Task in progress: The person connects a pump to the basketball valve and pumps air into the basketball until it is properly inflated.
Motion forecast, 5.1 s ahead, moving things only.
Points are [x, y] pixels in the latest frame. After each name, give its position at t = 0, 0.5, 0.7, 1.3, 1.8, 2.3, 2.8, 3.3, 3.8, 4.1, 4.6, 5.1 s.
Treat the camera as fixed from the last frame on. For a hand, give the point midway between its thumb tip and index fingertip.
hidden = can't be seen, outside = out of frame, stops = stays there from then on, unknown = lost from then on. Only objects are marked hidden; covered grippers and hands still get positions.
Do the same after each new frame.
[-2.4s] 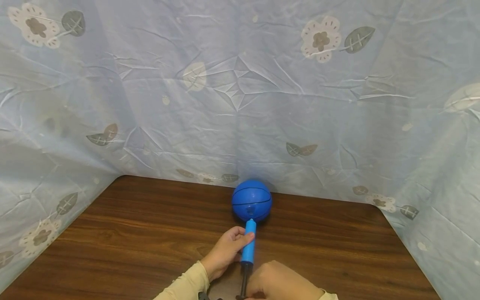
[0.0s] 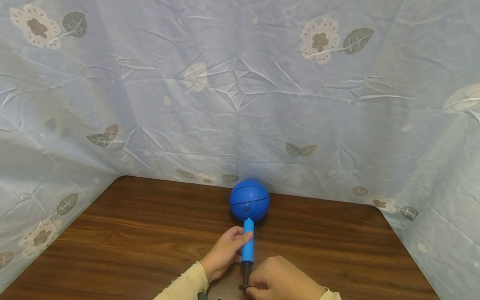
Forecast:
right hand: [250, 292] outside [250, 291] [251, 284] outside [253, 285] [254, 286] outside [252, 285] [253, 281] outside outside

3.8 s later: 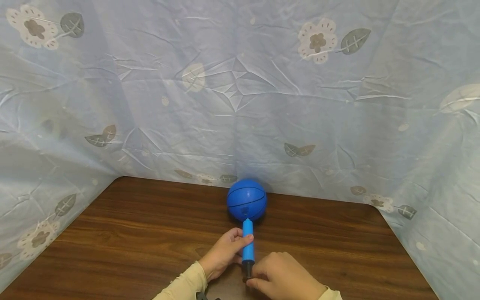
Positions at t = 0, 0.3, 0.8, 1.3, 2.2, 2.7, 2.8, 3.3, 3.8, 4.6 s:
right hand: [251, 285] [252, 280] outside [248, 299] [249, 271] [248, 291] [246, 297] [248, 285] [247, 272] outside

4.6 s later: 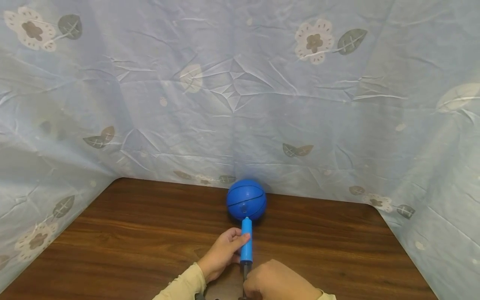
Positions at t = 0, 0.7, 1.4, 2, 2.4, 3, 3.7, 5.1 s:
small blue basketball: [247, 200] [238, 199] [244, 199] [237, 199] [238, 200] [238, 200] stops
right hand: outside [251, 276] outside [251, 287] [252, 280] outside [250, 275] [251, 276]

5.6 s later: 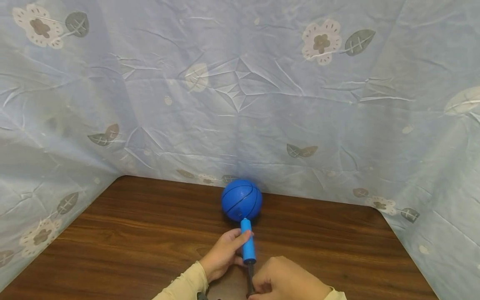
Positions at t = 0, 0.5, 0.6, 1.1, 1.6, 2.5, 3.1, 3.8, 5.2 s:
small blue basketball: [242, 200] [241, 199] [240, 199] [234, 198] [224, 206] [227, 220] [226, 225] stops
blue hand pump with black handle: [248, 247] [248, 245] [249, 245] [248, 241] [259, 237] [275, 227] [275, 231] [276, 232] [279, 228]
left hand: [252, 233] [252, 233] [253, 234] [251, 232] [258, 235] [234, 220] [242, 228] [243, 228] [242, 224]
right hand: [255, 298] [255, 295] [255, 289] [256, 266] [264, 248] [283, 227] [281, 232] [280, 232] [285, 228]

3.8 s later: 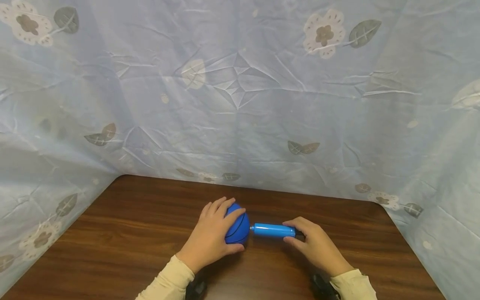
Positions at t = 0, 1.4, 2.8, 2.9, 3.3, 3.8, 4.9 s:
right hand: [282, 231] [287, 226] [290, 225] stops

